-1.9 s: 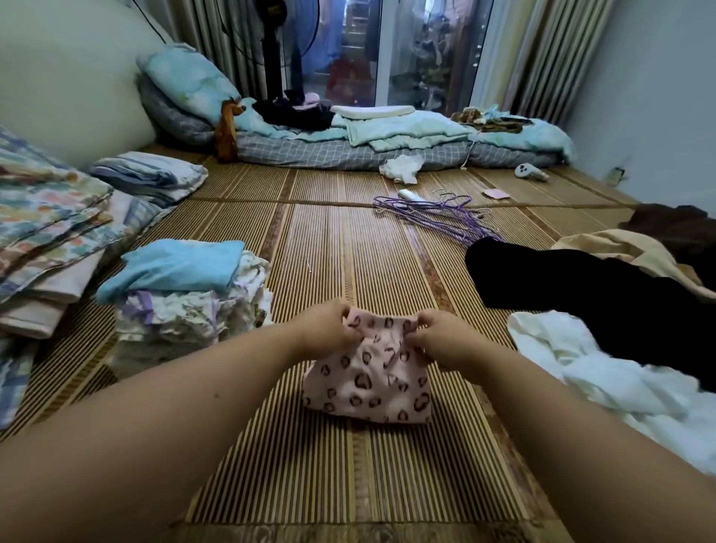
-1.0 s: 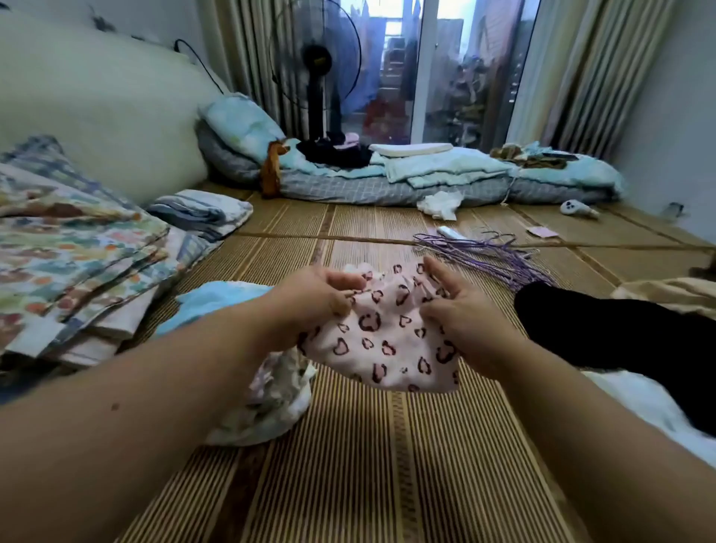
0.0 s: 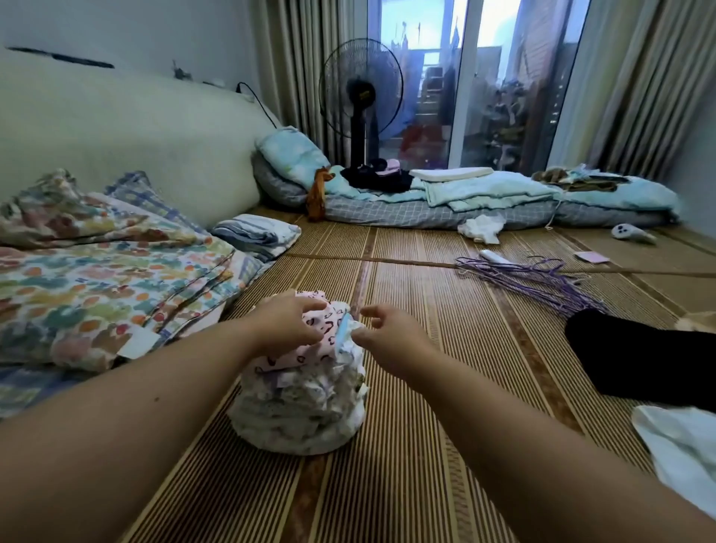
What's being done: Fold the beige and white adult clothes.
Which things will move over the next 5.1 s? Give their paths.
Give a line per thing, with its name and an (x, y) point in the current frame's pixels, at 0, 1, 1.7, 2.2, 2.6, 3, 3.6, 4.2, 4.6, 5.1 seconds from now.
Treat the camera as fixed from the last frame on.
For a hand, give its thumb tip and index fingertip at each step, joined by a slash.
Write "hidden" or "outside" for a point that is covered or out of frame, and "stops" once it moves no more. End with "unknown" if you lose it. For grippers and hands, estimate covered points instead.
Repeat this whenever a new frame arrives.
beige shorts: (698, 322) (698, 322) (698, 322) (698, 322) (698, 322) outside outside outside outside outside

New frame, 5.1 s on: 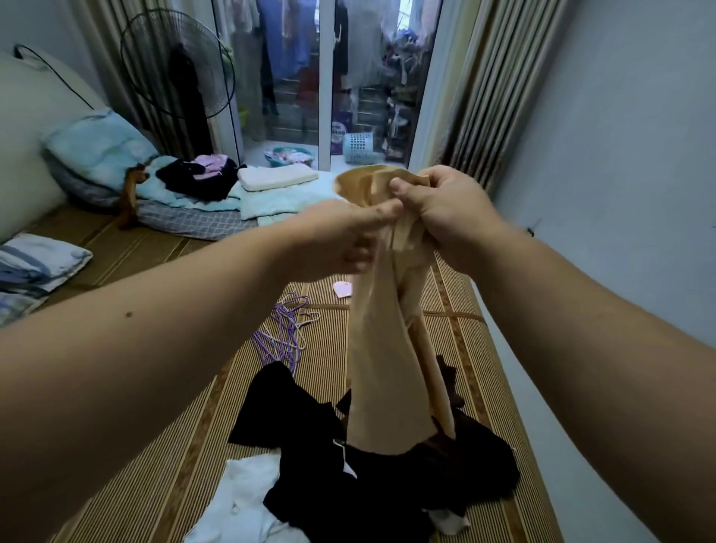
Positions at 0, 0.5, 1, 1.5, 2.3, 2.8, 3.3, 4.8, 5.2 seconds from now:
beige shorts: (392, 313) (379, 307) (362, 318) (410, 339) (398, 337) (373, 320) (417, 363) (307, 318) (261, 460)
left hand: (405, 212)/(399, 227) (324, 190)/(325, 205) (296, 202)/(304, 196) (323, 240)/(356, 216) (305, 228)/(273, 238) (286, 175)/(283, 163) (376, 252)/(379, 260) (278, 272)/(275, 266) (237, 447)/(234, 445)
right hand: (388, 185)/(395, 190) (456, 217)/(469, 219) (471, 217)/(477, 227) (504, 229)/(510, 233) (542, 224)/(542, 226) (520, 279)/(513, 267) (466, 258)/(460, 265) (362, 290)/(353, 282) (296, 471)/(289, 472)

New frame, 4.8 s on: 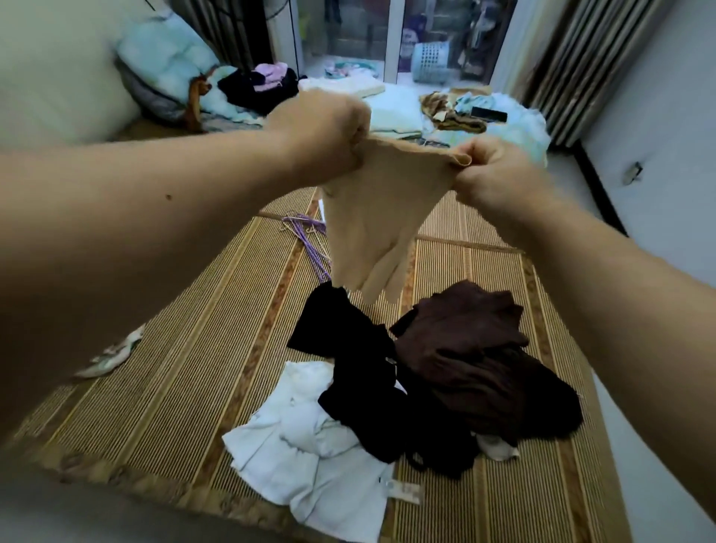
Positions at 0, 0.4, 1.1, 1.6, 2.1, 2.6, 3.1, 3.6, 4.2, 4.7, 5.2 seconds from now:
beige shorts: (380, 213) (192, 380) (226, 437) (267, 426) (263, 435) (245, 425) (261, 411) (268, 404) (197, 369) (184, 373) (91, 376)
white polo shirt: (308, 448) (308, 448) (308, 448) (308, 448) (308, 448) (308, 448) (308, 448) (308, 448) (308, 448) (308, 448) (283, 436)
left hand: (351, 152)/(349, 141) (299, 342)/(297, 339) (250, 487)/(261, 488) (263, 498)/(286, 474) (259, 479)/(273, 485) (288, 395)/(289, 383) (292, 418)/(296, 393) (302, 421)/(299, 417) (227, 367)/(226, 359) (229, 390)/(230, 367) (303, 448)/(318, 412)
right hand: (449, 182)/(442, 168) (357, 371)/(350, 371) (311, 511)/(302, 506) (283, 501)/(290, 480) (303, 495)/(299, 483) (341, 416)/(357, 410) (330, 422)/(334, 425) (320, 433)/(331, 434) (258, 381)/(269, 363) (293, 409)/(296, 395) (330, 455)/(337, 437)

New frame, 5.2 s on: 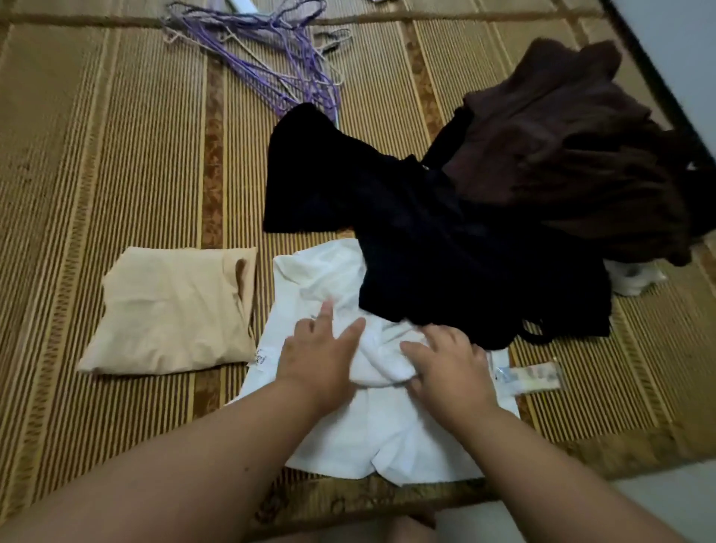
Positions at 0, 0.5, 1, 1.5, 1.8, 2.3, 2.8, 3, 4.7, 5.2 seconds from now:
white polo shirt: (378, 386) (401, 353) hidden hidden hidden hidden hidden hidden (259, 483) (301, 373)
left hand: (357, 377)/(359, 315) (384, 178)/(370, 123) unknown
right hand: (405, 371)/(401, 342) (494, 164)/(477, 199) unknown

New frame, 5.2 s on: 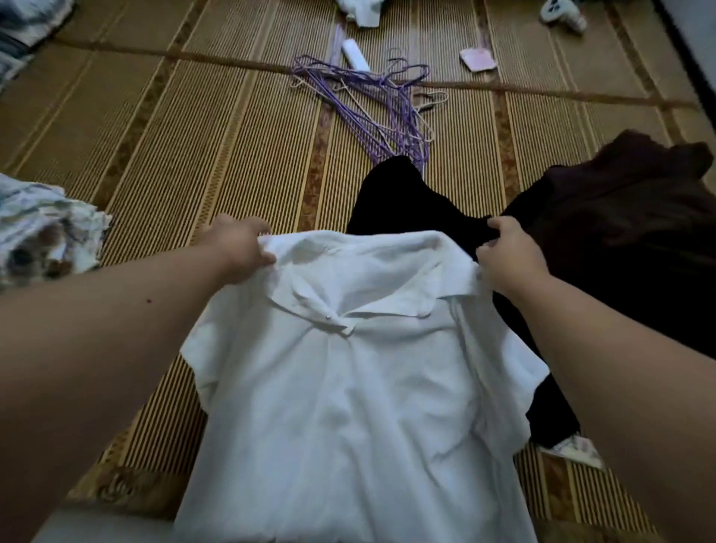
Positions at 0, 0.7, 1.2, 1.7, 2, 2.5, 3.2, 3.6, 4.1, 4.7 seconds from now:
white polo shirt: (358, 392) (353, 390) (354, 391) (347, 396) (360, 402) (363, 378) (390, 321) (365, 422) (370, 450) (341, 455)
left hand: (276, 254)/(264, 226) (220, 316)/(202, 323) (175, 328)/(167, 323) (311, 298)/(313, 307) (320, 315)/(316, 299) (296, 276)/(287, 275) (289, 170)/(290, 158) (242, 329)/(250, 325) (213, 488)/(251, 447) (249, 455)/(208, 393)
right hand: (483, 245)/(488, 221) (513, 365)/(517, 377) (579, 324)/(590, 329) (438, 370)/(448, 310) (407, 359)/(400, 343) (439, 279)/(454, 274) (543, 183)/(529, 181) (535, 379)/(516, 351) outside/(444, 482) (287, 380)/(294, 309)

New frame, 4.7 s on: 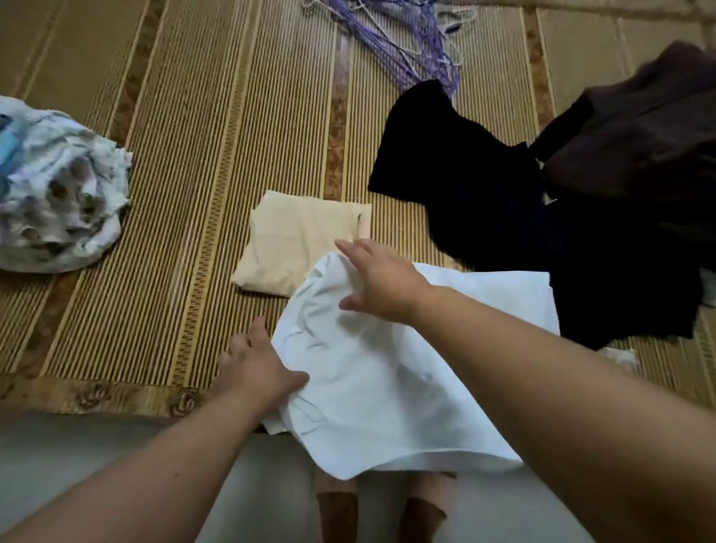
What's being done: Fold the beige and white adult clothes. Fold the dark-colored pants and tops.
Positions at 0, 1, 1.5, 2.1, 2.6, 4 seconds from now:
white polo shirt: (392, 369) (477, 339) (462, 353) (422, 330) (306, 243) (306, 243)
dark brown pants: (649, 146) (649, 146) (649, 146) (649, 146) (649, 146) outside
left hand: (304, 374)/(257, 323) (594, 419)/(556, 383) (422, 344)/(399, 320) (376, 317)/(382, 266) (269, 242)/(251, 206) outside
right hand: (339, 302)/(338, 236) (555, 280)/(545, 269) (493, 324)/(508, 327) (465, 307)/(441, 256) (379, 245)/(390, 209) outside

